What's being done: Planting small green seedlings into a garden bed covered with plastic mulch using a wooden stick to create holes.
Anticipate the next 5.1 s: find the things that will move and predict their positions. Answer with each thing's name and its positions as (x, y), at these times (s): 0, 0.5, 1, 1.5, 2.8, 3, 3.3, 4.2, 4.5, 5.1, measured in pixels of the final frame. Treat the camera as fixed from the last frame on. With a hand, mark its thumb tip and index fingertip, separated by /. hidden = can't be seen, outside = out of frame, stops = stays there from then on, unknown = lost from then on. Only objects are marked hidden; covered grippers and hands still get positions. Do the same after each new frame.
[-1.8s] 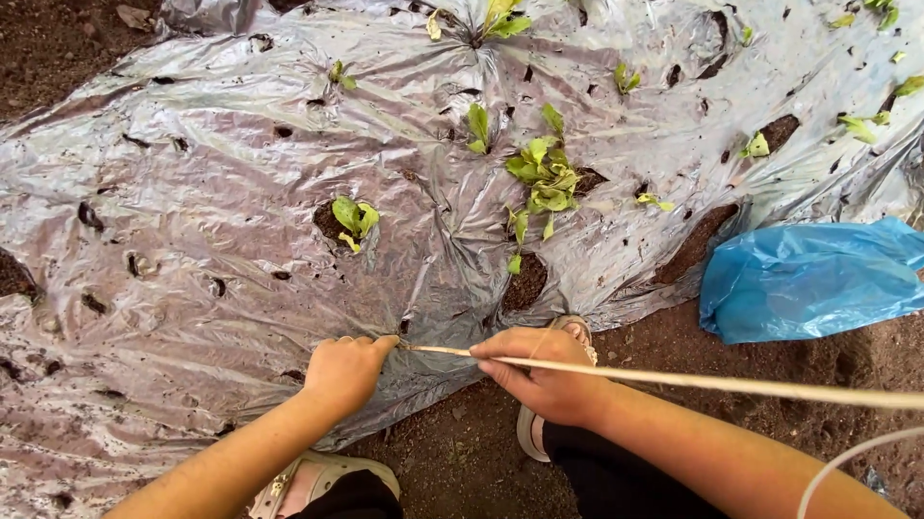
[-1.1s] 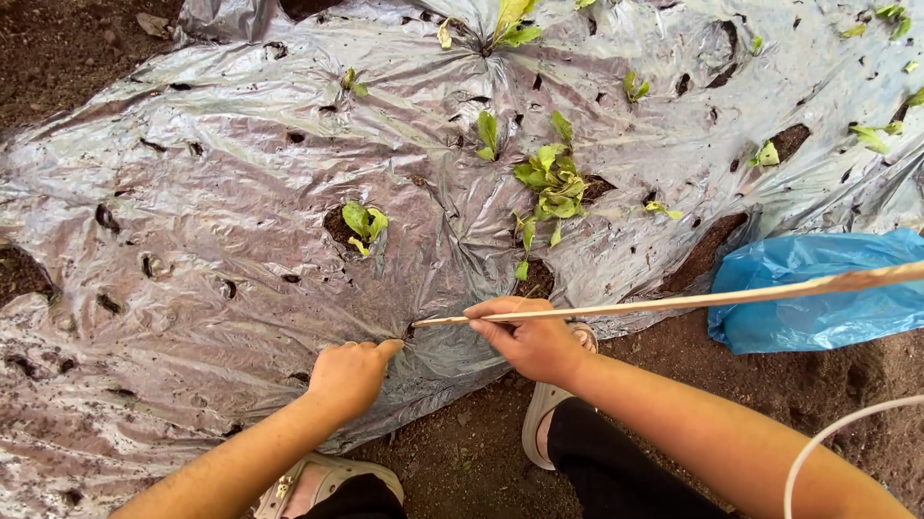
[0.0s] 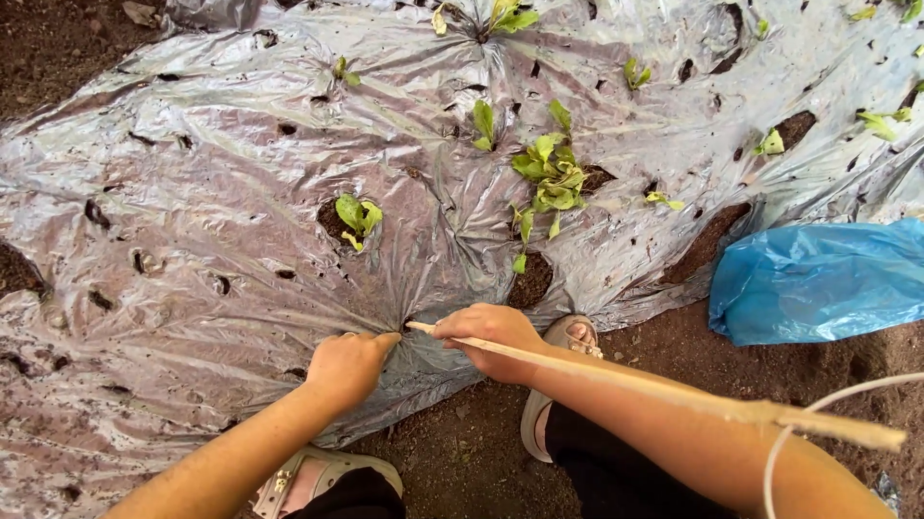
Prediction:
long wooden stick: (614, 379) (622, 339) (640, 270) (644, 276) (642, 273) (641, 284) (635, 332) (635, 347) (623, 377) (634, 359)
small green seedling: hidden (360, 402) hidden hidden hidden hidden hidden (403, 334) (405, 336) (411, 336)
left hand: (377, 355)/(393, 343) (384, 354)/(395, 341) (377, 361)/(389, 331) (394, 329)/(396, 329) (394, 337)/(395, 339) (390, 331)/(387, 337) stops
right hand: (441, 342)/(435, 338) (438, 328)/(434, 330) (453, 306)/(445, 311) (482, 307)/(471, 310) (499, 304)/(492, 308) (494, 310)/(485, 313) (466, 322)/(458, 322) (456, 323)/(452, 326) (464, 335)/(458, 337) (465, 331)/(463, 334)

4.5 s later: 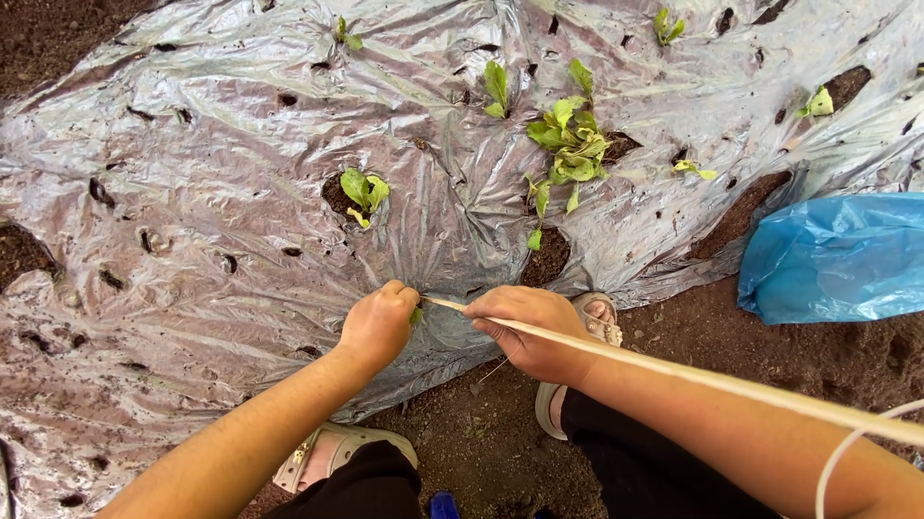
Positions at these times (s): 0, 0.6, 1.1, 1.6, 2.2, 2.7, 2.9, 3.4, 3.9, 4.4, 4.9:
long wooden stick: (642, 362) (655, 343) (646, 352) (656, 234) (674, 233) (689, 196) (696, 192) (689, 206) (669, 233) (650, 248) (640, 269)
small green seedling: (416, 314) (422, 314) (423, 314) (421, 316) (427, 308) (421, 301) stops
left hand: (399, 310)/(407, 313) (406, 307)/(412, 311) (407, 308)/(412, 309) (405, 308)/(408, 309) (408, 306)/(407, 304) (407, 318)/(411, 289) (409, 327)/(413, 285) (407, 327)/(409, 287) (407, 320)/(408, 284) (404, 316)/(398, 309) (404, 309)/(399, 307)
right hand: (473, 316)/(466, 318) (473, 312)/(471, 316) (467, 314)/(463, 314) (475, 277)/(469, 277) (474, 276)/(472, 273) (523, 252)/(515, 259) (572, 227)/(560, 232) (578, 236)/(574, 241) (520, 279)/(518, 273) (490, 287)/(482, 284) (473, 289)/(467, 289)

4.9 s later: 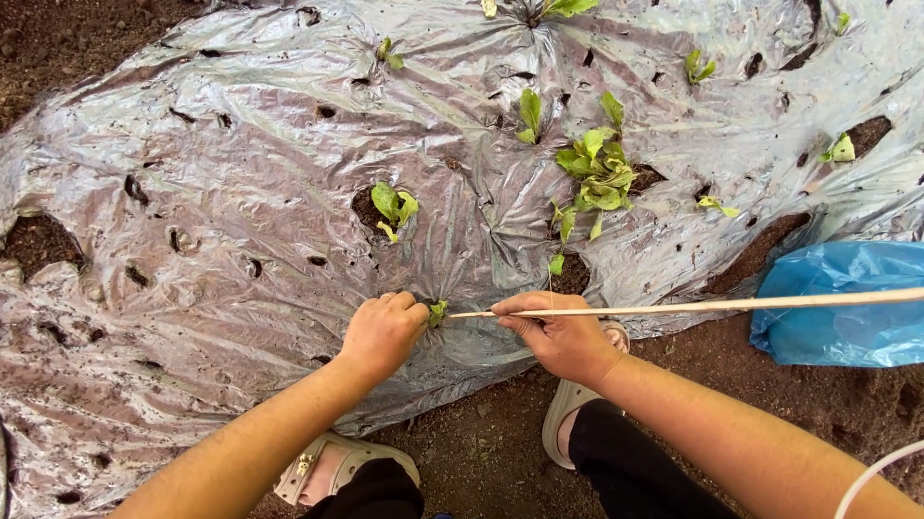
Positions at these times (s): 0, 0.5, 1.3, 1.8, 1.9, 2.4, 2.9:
long wooden stick: (671, 307) (671, 304) (672, 287) (670, 292) (670, 270) (718, 256) (806, 296)
left hand: (419, 325)/(415, 324) (420, 326)/(415, 324) (420, 323)/(414, 323) (419, 322)/(413, 324) (420, 323)/(413, 324) (413, 331)/(411, 315) (415, 345)/(409, 330)
right hand: (500, 313)/(494, 313) (493, 315)/(489, 316) (501, 304)/(495, 306) (500, 308)/(493, 310) (507, 304)/(501, 306) (623, 277)/(619, 277) (710, 296)/(702, 293)

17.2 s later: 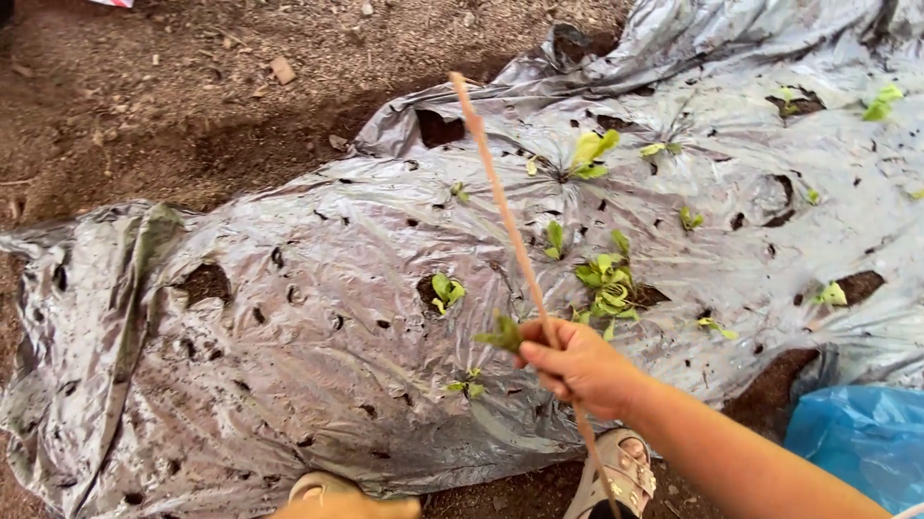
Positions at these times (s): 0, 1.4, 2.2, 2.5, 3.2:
long wooden stick: (531, 281) (470, 81) (386, 91) (389, 94) (368, 100)
small green seedling: (501, 334) (384, 276) (378, 258) (379, 255) (384, 262)
right hand: (522, 345)/(517, 339) (400, 135)/(404, 136) (353, 120)/(354, 117) (352, 132)/(351, 130) (332, 137)/(334, 137)

